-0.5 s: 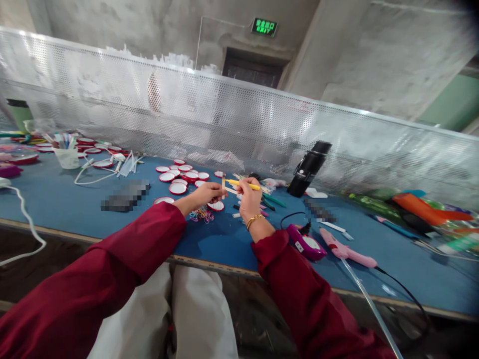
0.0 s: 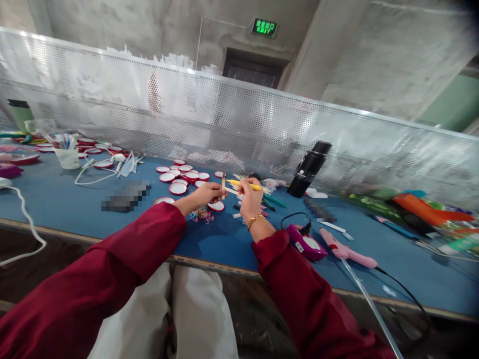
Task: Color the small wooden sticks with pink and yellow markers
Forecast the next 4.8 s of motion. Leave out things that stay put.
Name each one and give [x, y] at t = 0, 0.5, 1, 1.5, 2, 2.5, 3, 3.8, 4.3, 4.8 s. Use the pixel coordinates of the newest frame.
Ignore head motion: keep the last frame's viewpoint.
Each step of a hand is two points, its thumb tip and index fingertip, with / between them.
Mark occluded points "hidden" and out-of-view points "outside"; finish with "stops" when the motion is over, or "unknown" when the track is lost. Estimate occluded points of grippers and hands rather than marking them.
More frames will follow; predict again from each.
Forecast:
left hand: [228, 193]/[225, 197] [228, 192]/[225, 196] [227, 192]/[225, 196] [228, 193]/[225, 197] [229, 189]/[225, 194] [229, 193]/[226, 196] [229, 191]/[228, 192] [230, 190]/[226, 187] [230, 188]/[228, 189] [229, 192]/[232, 191]
right hand: [241, 181]/[242, 185] [241, 181]/[242, 184] [241, 182]/[242, 185] [240, 182]/[241, 185] [230, 183]/[235, 179] [228, 184]/[236, 179] [229, 184]/[238, 179] [229, 184]/[237, 179] [231, 183]/[240, 178] [227, 184]/[236, 178]

